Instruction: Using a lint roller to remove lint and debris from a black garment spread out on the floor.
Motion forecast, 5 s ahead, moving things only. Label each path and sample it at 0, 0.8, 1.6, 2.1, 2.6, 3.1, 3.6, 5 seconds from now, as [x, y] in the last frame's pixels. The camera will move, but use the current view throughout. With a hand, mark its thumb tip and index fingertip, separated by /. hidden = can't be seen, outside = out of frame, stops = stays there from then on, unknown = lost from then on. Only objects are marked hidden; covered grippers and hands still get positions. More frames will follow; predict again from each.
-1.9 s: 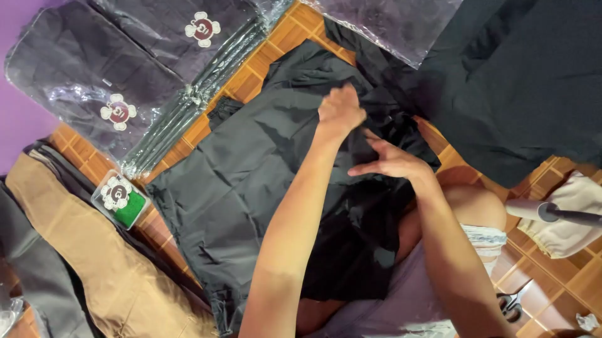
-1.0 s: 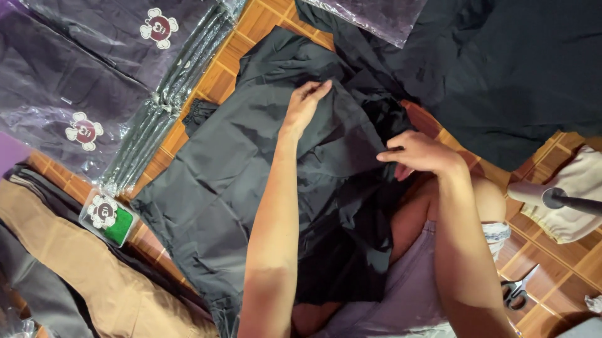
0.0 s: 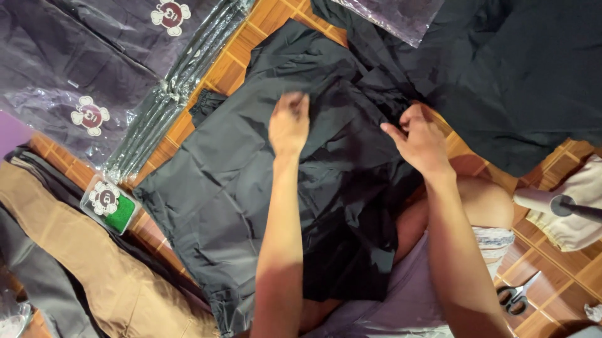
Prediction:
black jacket: [277, 169] [279, 169] [284, 165] [289, 167] [278, 181] stops
left hand: [306, 94]/[299, 96] [303, 162]/[302, 160] [380, 163]/[349, 98] [365, 151]/[347, 100] [348, 169]/[322, 124] [346, 171]/[318, 133] [346, 171]/[318, 133] [192, 164]/[197, 161]
right hand: [384, 126]/[403, 124] [370, 101]/[380, 108] [423, 86]/[418, 88] [356, 128]/[350, 126] [334, 139]/[330, 115] [331, 140]/[327, 117] [327, 141]/[325, 114] [334, 161]/[323, 132]

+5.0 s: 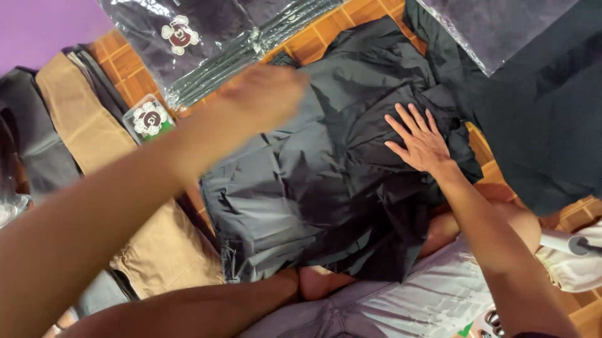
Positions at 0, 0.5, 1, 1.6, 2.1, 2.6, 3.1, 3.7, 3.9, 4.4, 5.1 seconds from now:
black jacket: [339, 155] [339, 155] [325, 161] [337, 185] [336, 195] [331, 191] [330, 195] [332, 194] [333, 191] [335, 195] [341, 193]
left hand: [283, 95]/[286, 96] [204, 129]/[198, 108] [215, 123]/[203, 113] [201, 212]/[201, 199] [209, 218]/[207, 208] [193, 175]/[188, 185] [198, 173]/[197, 186] [192, 181]/[189, 185] [191, 168]/[186, 175] [184, 170]/[180, 169] [232, 180]/[218, 163]
right hand: [388, 145]/[386, 117] [388, 65]/[392, 48] [367, 24]/[391, 17] [444, 112]/[450, 103] [444, 147]/[450, 144] [456, 93]/[454, 93] [440, 79]/[446, 83] [428, 81]/[443, 84] [425, 96]/[439, 92] [421, 99]/[435, 95] [310, 96]/[329, 64]

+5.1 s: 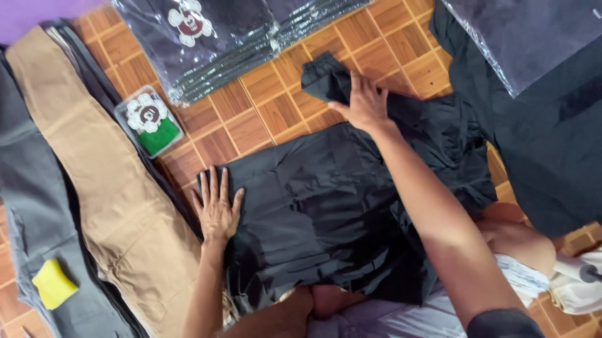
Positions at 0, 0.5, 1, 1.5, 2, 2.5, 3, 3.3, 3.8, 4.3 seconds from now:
lint roller: [583, 271] [583, 271] [583, 271] [583, 271] [583, 271] [583, 271] [593, 279] [513, 163] [470, 109] [408, 134]
right hand: [331, 105]/[353, 71] [486, 105]/[493, 86] [389, 315]/outside [425, 130]/[429, 114] [417, 130]/[419, 108] [496, 163]/[512, 147] outside [515, 182]/[509, 181] [470, 125]/[476, 125] [414, 146]/[418, 143]

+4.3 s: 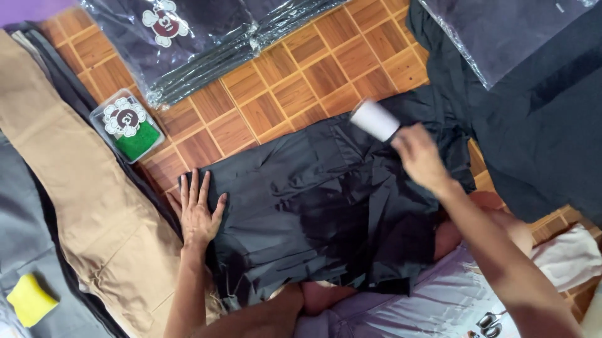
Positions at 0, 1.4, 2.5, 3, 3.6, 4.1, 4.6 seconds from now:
black jacket: [334, 202] [334, 202] [334, 202] [334, 202] [329, 191] [324, 191] [336, 191]
lint roller: [388, 129] [312, 140] [282, 133] [249, 177] [216, 173] [212, 159] [241, 206]
left hand: [225, 196]/[208, 174] [222, 196]/[206, 173] [222, 195]/[204, 173] [209, 194]/[197, 174] [183, 197]/[171, 192] [177, 198]/[160, 196] [184, 199]/[170, 197]
right hand: [395, 140]/[398, 137] [325, 146]/[326, 140] [293, 146]/[297, 141] [264, 182]/[265, 175] [232, 179]/[234, 174] [228, 170]/[230, 163] [258, 212]/[256, 205]

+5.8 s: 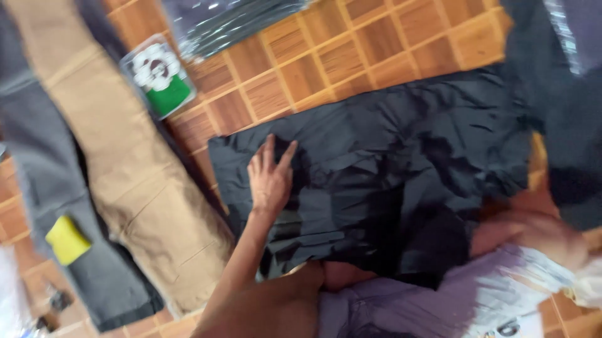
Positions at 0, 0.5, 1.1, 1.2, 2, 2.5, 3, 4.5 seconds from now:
lint roller: hidden [600, 275] outside outside outside outside outside [476, 166]
left hand: [286, 166]/[295, 145] [319, 184]/[322, 172] [390, 287]/[404, 257] [391, 290]/[403, 260] [404, 186]/[403, 192] [413, 202]/[411, 209] [399, 236]/[413, 193] [391, 298]/[379, 294]

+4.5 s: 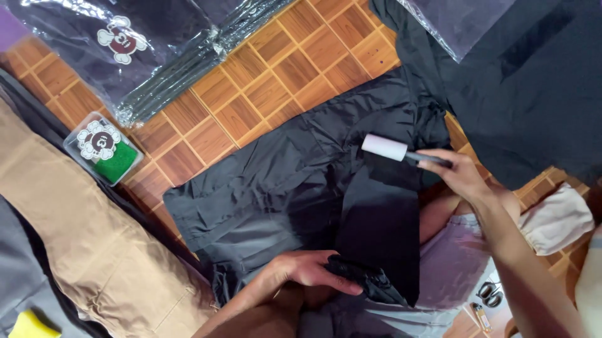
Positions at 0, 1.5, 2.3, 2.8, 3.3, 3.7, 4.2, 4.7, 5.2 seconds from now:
black jacket: [315, 188] [316, 182] [312, 187] [318, 190] [322, 178] [317, 177] [314, 175] stops
lint roller: [403, 153] [539, 224] [536, 224] [536, 224] hidden hidden hidden hidden hidden
left hand: [354, 293]/[346, 293] [185, 152]/[207, 131] [183, 209]/[182, 201] [197, 206]/[195, 209] [187, 196]/[189, 198] [240, 197]/[238, 191] [233, 198]/[236, 197] [224, 196]/[221, 208] [226, 194]/[230, 196]
right hand: [424, 162]/[422, 150] [537, 222]/[550, 230] [371, 141]/[380, 125] [349, 149]/[368, 112] [299, 177]/[300, 165] [243, 212]/[250, 186] [271, 188]/[267, 183] [275, 187]/[268, 183] [280, 181]/[275, 180]

